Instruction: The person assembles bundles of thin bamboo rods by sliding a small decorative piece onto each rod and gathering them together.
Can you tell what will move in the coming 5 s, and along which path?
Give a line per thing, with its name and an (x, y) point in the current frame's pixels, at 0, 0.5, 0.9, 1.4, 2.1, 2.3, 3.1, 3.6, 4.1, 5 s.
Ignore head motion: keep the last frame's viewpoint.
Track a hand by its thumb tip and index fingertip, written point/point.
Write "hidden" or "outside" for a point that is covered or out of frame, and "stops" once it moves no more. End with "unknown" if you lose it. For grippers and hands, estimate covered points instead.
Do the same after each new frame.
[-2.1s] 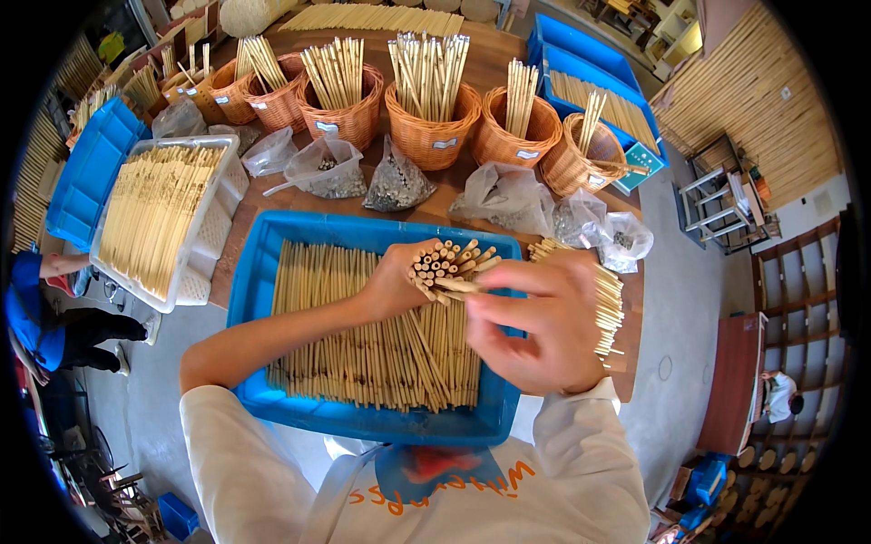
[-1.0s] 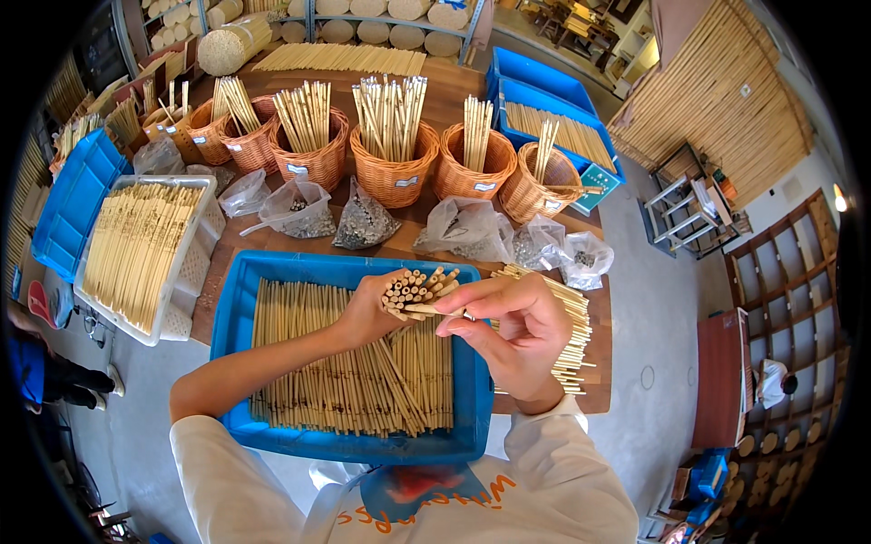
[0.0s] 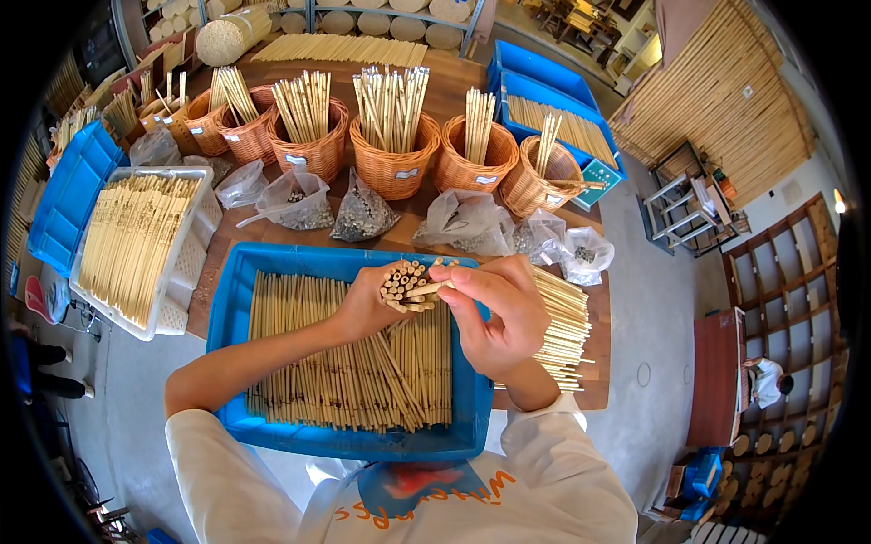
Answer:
bundle of bamboo rods: (408, 286) (403, 285) (412, 289) (411, 294) (402, 305) (398, 306) (413, 302) (416, 301) (417, 303) (409, 302)
small metal end cap: (448, 284) hidden hidden hidden hidden hidden hidden (446, 291) (436, 295) (425, 295)
left hand: (427, 309)/(423, 281) (424, 309)/(424, 273) (425, 315)/(422, 283) (424, 316)/(409, 294) (425, 318)/(414, 296) (424, 317)/(417, 296) (427, 321)/(423, 296) stops
right hand: (442, 286)/(455, 269) (424, 300)/(426, 288) (457, 316)/(478, 297) (436, 332)/(447, 319) (417, 315)/(411, 298) (417, 318)/(405, 303) (447, 303)/(445, 290) (443, 299)/(438, 278) (433, 309)/(430, 285) (427, 305)/(432, 285)

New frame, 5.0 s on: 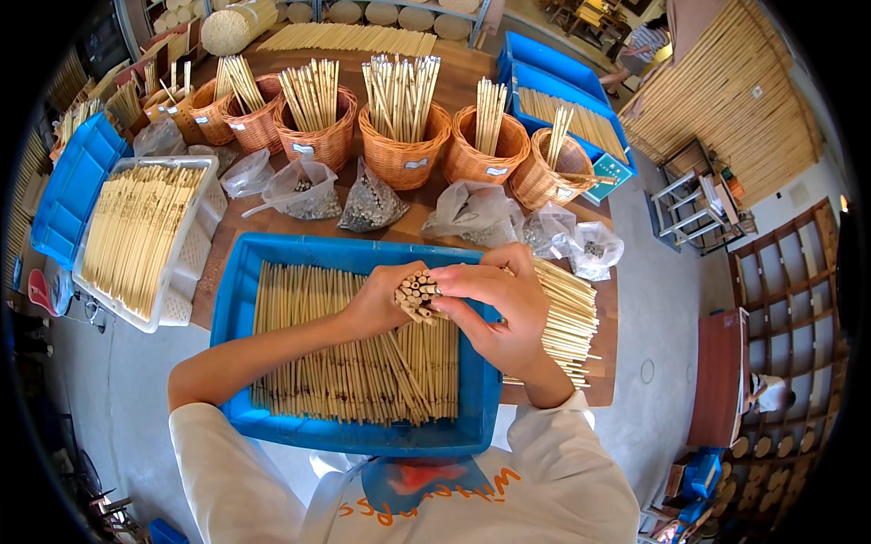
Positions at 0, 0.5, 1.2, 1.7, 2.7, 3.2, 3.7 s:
single bamboo rod: hidden hidden (431, 286) (625, 245) (465, 61) hidden hidden
small metal end cap: (436, 289) (430, 289) (436, 284) (804, 240) (505, 8) hidden hidden
right hand: (437, 299)/(443, 279) (436, 293)/(441, 284) (432, 287)/(439, 274) (771, 234)/(781, 203) (498, 15)/outside (370, 156)/(371, 158) (362, 206)/(360, 201)

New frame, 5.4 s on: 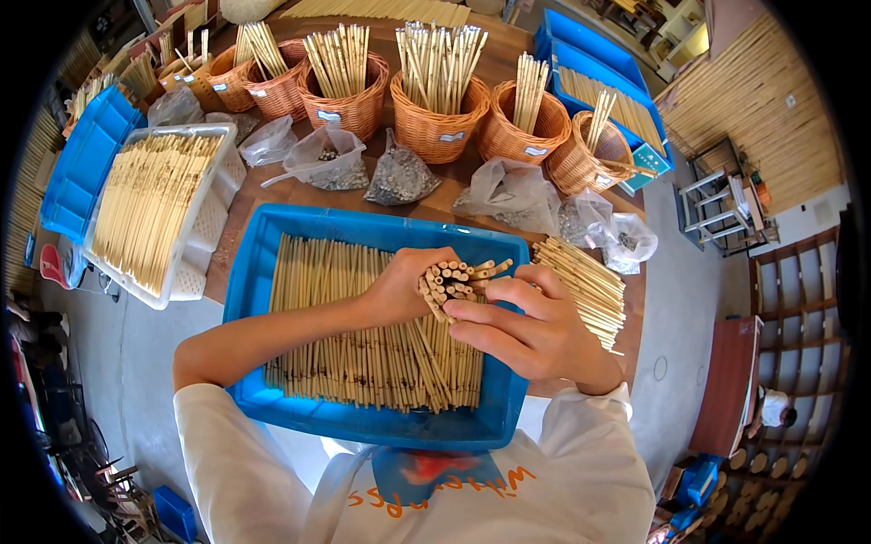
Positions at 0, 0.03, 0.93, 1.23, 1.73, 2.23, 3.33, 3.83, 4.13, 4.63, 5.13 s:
bundle of bamboo rods: (450, 284) (451, 284) (457, 284) (457, 284) (458, 283) (459, 283) (460, 284) (451, 268) stops
single bamboo rod: hidden hidden (482, 324) (487, 328) (475, 321) (478, 319) (537, 344) (615, 325) (543, 277) (508, 345) (447, 319)
small metal end cap: hidden hidden (583, 325) (537, 356) (524, 349) (513, 342) (621, 383) hidden hidden hidden hidden
left hand: (461, 301)/(459, 278) (460, 301)/(460, 278) (458, 303)/(458, 280) (459, 301)/(457, 278) (458, 299)/(455, 278) (460, 302)/(458, 280) (460, 303)/(455, 280) (456, 292)/(452, 269) (462, 295)/(461, 266) (457, 297)/(463, 259) (458, 293)/(454, 270)
right hand: (469, 339)/(460, 324) (469, 339)/(460, 324) (546, 328)/(581, 311) (507, 364)/(549, 348) (495, 377)/(520, 353) (491, 341)/(514, 317) (524, 372)/(574, 333) (591, 500)/(597, 497) (491, 376)/(475, 367) (493, 435)/(477, 426) (454, 362)/(447, 361)

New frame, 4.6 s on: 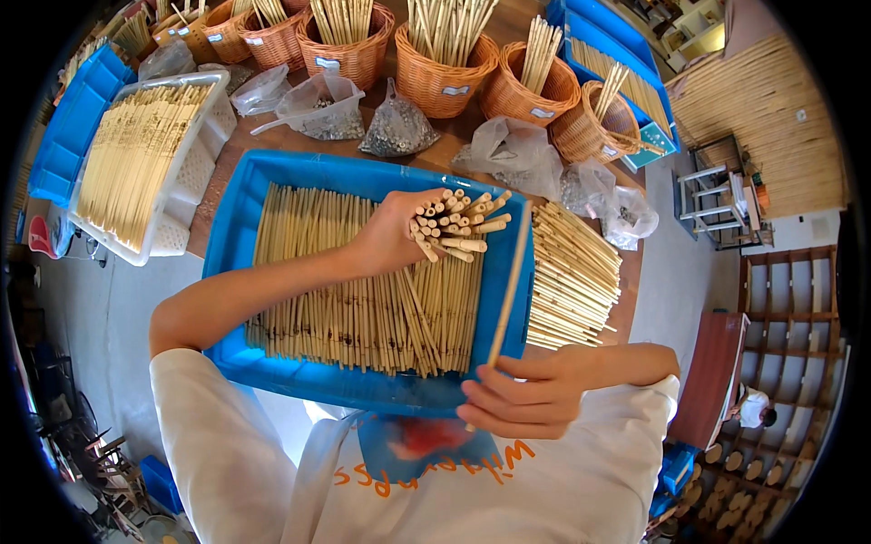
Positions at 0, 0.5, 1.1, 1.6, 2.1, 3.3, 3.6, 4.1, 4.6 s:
bundle of bamboo rods: (453, 224) (450, 226) (445, 238) (448, 248) (440, 250) (435, 248) (437, 232) (448, 211) (433, 226)
single bamboo rod: (506, 306) (439, 278) (444, 270) (452, 277) (447, 276) hidden hidden hidden hidden
small metal end cap: hidden hidden hidden (518, 204) (455, 223) (450, 244) (454, 239) (513, 187) (602, 199)
left hand: (452, 253)/(461, 214) (453, 249)/(450, 225) (452, 253)/(447, 234) (448, 267)/(455, 234) (450, 263)/(451, 234) (454, 257)/(453, 232) (454, 259)/(462, 222) (455, 240)/(463, 214) (447, 247)/(451, 232)
right hand: (486, 404)/(470, 394) (444, 324)/(437, 323) (433, 331)/(427, 329) (516, 221)/(513, 193) (462, 235)/(457, 216) (450, 256)/(449, 243) (454, 251)/(456, 234) (504, 190)/(514, 166) (591, 201)/(585, 181)

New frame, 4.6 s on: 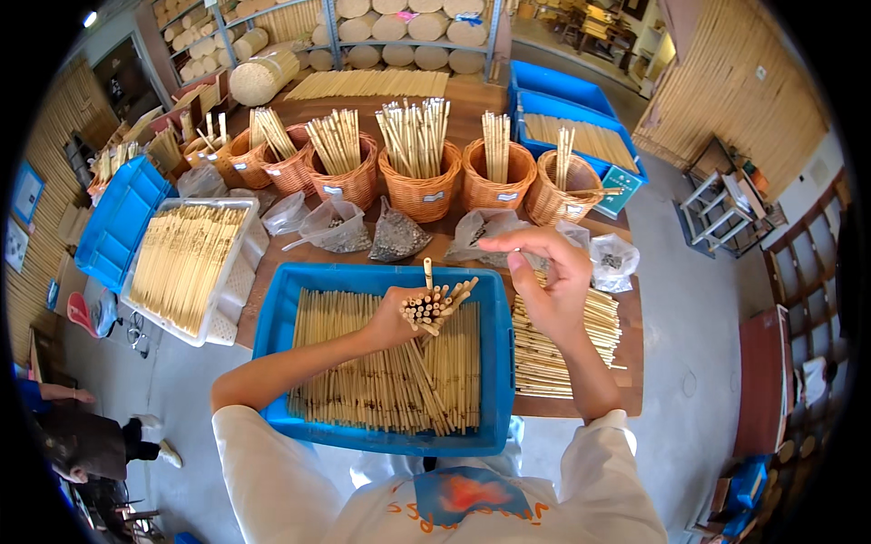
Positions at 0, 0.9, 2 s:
small metal end cap: (517, 250) (443, 264) (447, 278)
right hand: (510, 255)/(499, 242) (446, 266)/(442, 258) (455, 279)/(451, 272)

